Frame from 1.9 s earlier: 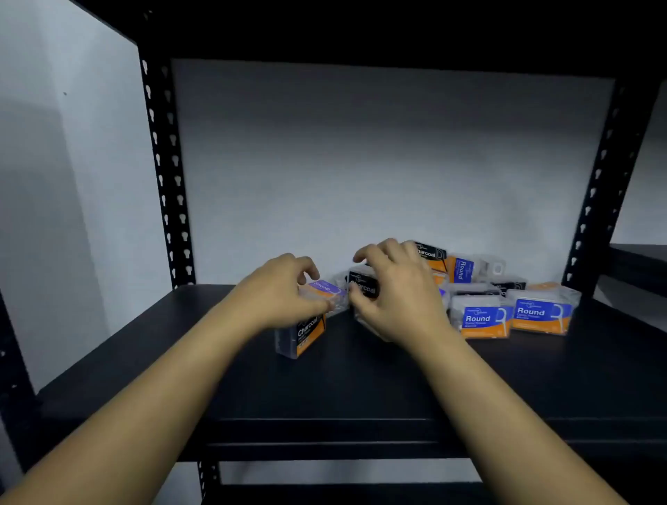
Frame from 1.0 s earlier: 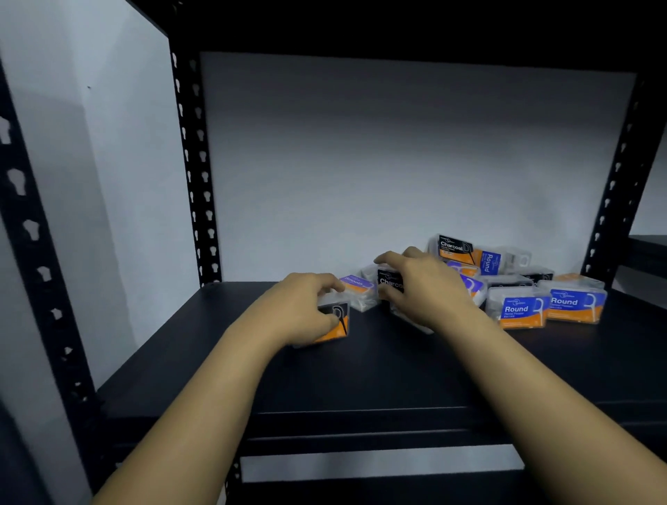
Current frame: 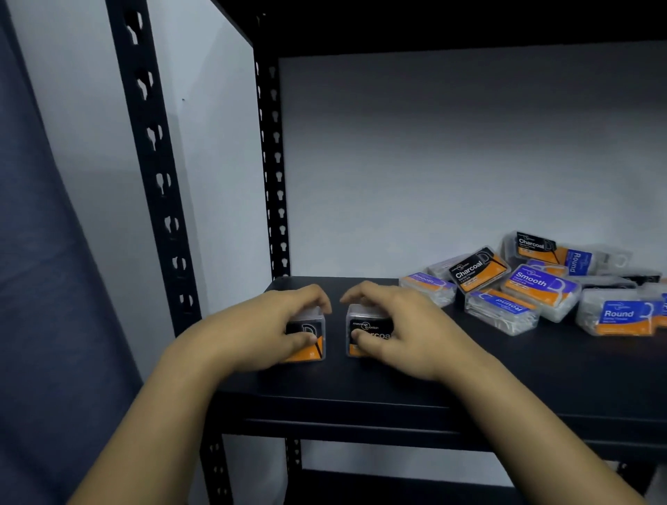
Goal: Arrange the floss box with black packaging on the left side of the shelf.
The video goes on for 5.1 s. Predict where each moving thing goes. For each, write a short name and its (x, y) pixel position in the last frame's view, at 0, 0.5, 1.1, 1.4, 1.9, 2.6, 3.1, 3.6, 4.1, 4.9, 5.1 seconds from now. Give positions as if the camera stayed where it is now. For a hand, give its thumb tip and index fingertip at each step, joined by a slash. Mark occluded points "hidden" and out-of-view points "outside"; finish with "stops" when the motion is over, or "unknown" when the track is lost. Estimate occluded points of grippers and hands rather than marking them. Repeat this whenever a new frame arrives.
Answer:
black Charcoal floss box: (299, 337) (285, 347) (280, 348) stops
black Charcoal floss box: (373, 332) (367, 342) (359, 345) (354, 347) stops
left hand: (318, 333)/(331, 312) (293, 344)/(322, 314) (298, 345)/(318, 317) (298, 345)/(317, 315) (297, 344)/(320, 322) (321, 342)/(326, 293) (414, 311)/(403, 294) (486, 296)/(459, 291) (522, 264)/(497, 258) (500, 271)/(480, 242) (500, 279)/(482, 247)
right hand: (358, 333)/(345, 302) (346, 345)/(338, 311) (337, 346)/(328, 312) (335, 350)/(328, 313) (334, 355)/(327, 314) (363, 309)/(354, 272) (440, 315)/(449, 310) (525, 291)/(522, 277) (555, 265)/(547, 246) (542, 258)/(537, 219) (535, 256)/(532, 226)

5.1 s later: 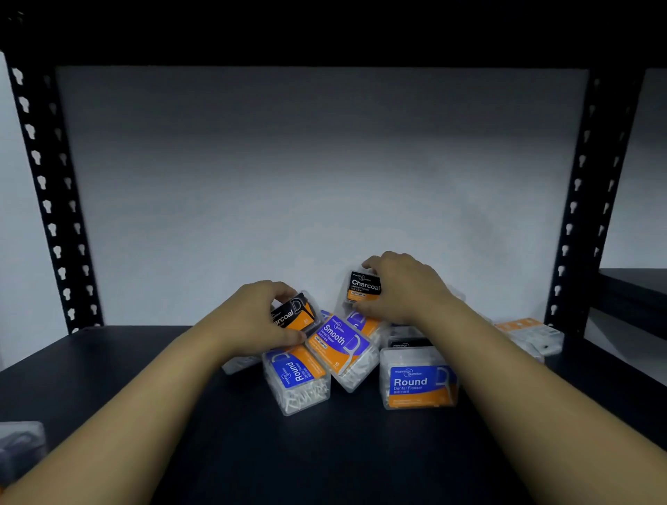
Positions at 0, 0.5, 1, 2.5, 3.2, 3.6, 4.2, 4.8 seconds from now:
black Charcoal floss box: (291, 315) (291, 299) (288, 298) (100, 334) outside outside outside outside
black Charcoal floss box: (368, 288) (365, 290) (365, 294) (274, 335) (120, 437) (108, 464) (104, 465) (77, 473)
left hand: (303, 332)/(298, 291) (306, 322)/(294, 278) (306, 321)/(296, 275) (146, 301)/(169, 282) outside outside/(5, 349) outside/(8, 375) outside
right hand: (353, 303)/(363, 264) (346, 305)/(362, 274) (353, 296)/(358, 272) (217, 333)/(226, 289) outside/(58, 407) outside/(34, 441) outside/(16, 444) outside

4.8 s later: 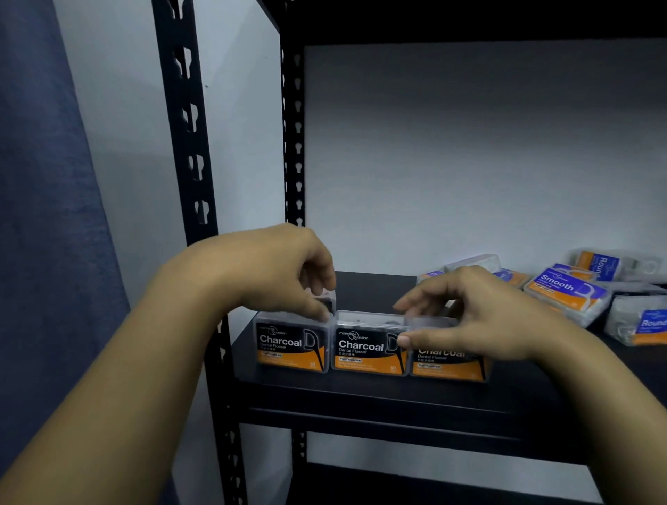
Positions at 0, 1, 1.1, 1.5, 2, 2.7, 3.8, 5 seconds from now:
black Charcoal floss box: (311, 302) (301, 299) (302, 300) (303, 299) (328, 301) stops
left hand: (334, 316)/(334, 291) (328, 307)/(330, 281) (322, 305)/(328, 284) (322, 308)/(330, 286) (436, 281)/(416, 270) (527, 284)/(494, 270) outside/(645, 276) (648, 293)/(641, 276)
right hand: (408, 342)/(395, 312) (394, 345)/(389, 327) (394, 346)/(389, 328) (393, 341)/(387, 317) (483, 277)/(481, 260) (593, 281)/(577, 266) outside/(663, 259) (666, 293)/(655, 271)

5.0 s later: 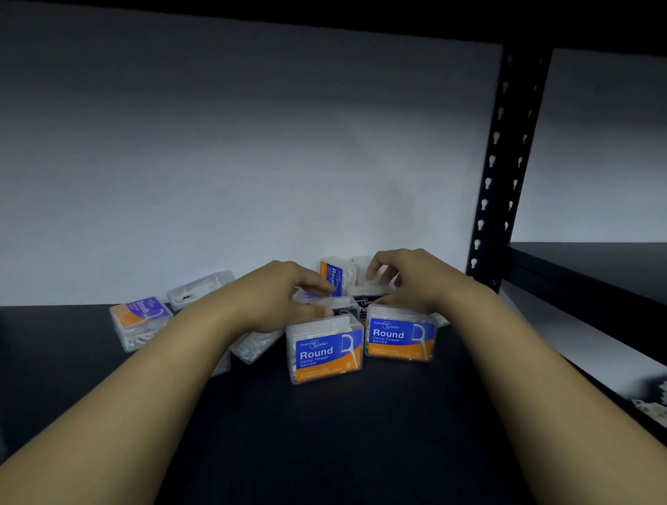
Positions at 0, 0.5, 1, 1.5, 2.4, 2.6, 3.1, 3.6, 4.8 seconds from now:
black Charcoal floss box: (328, 307) (329, 308) (322, 290) (328, 297) (215, 283) (124, 278) outside outside outside
black Charcoal floss box: (373, 302) (375, 296) (384, 279) (393, 289) (342, 274) (285, 268) (54, 290) outside outside
left hand: (330, 310)/(338, 290) (333, 306)/(344, 282) (319, 263)/(345, 242) (352, 291)/(361, 265) (249, 271)/(270, 215) (151, 264)/(175, 217) outside outside outside
right hand: (371, 305)/(366, 280) (373, 299)/(347, 267) (370, 257)/(349, 250) (367, 287)/(352, 264) (319, 270)/(303, 233) (262, 271)/(243, 211) (58, 295)/(64, 248) outside outside

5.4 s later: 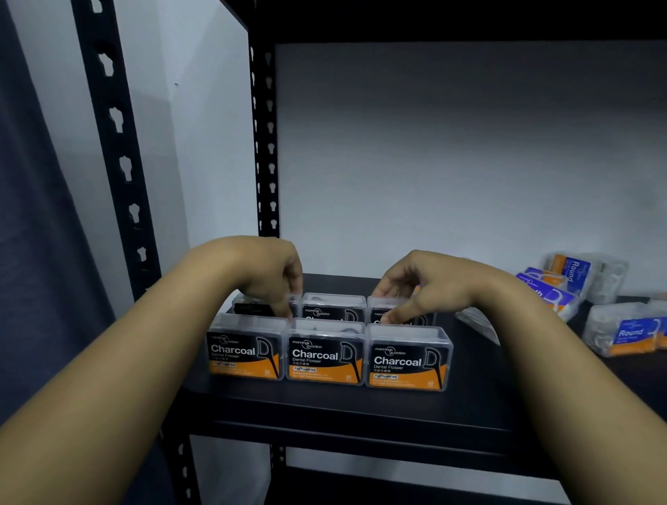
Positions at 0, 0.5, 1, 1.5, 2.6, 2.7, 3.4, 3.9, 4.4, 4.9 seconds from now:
black Charcoal floss box: (263, 307) (254, 319) stops
black Charcoal floss box: (400, 311) (388, 328) stops
left hand: (290, 320)/(298, 299) (325, 301)/(325, 282) (324, 287)/(319, 301) (323, 294)/(308, 320) (302, 294)/(305, 309) (299, 292)/(291, 315) (300, 295)/(289, 321) (297, 298)/(283, 326) (296, 301)/(284, 328) (313, 303)/(316, 290)
right hand: (383, 318)/(374, 303) (369, 296)/(365, 287) (352, 285)/(348, 300) (340, 307)/(340, 312) (303, 343)/(336, 330) (305, 344)/(331, 329) (302, 346)/(329, 331) (294, 354)/(325, 334) (289, 356)/(324, 340) (335, 368)/(345, 305)

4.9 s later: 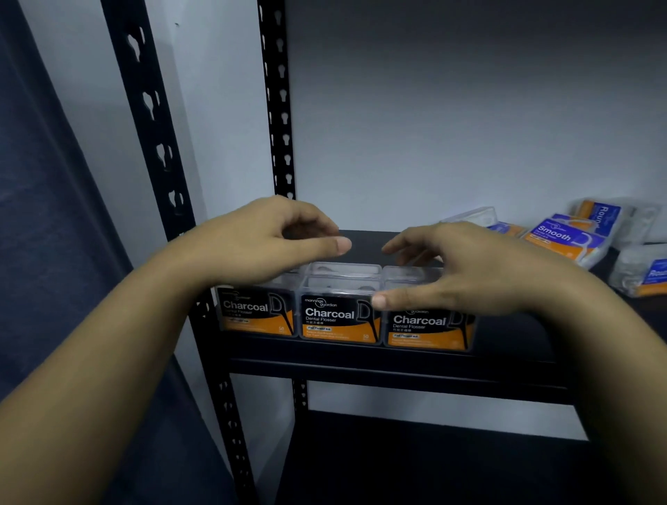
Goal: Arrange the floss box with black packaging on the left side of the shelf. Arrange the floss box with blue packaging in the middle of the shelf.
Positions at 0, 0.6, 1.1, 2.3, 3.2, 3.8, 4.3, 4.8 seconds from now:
left hand: (347, 243)/(345, 234) (337, 320)/(336, 272) (340, 324)/(328, 274) (384, 254)/(368, 226) (587, 243)/(554, 232) (548, 230)/(525, 222) (538, 239)/(500, 243) (554, 254)/(497, 261)
right hand: (376, 302)/(375, 249) (363, 317)/(365, 272) (359, 315)/(363, 271) (414, 253)/(403, 217) (635, 242)/(624, 233) (656, 251)/(633, 227) (640, 277)/(634, 249) (642, 274)/(618, 251)

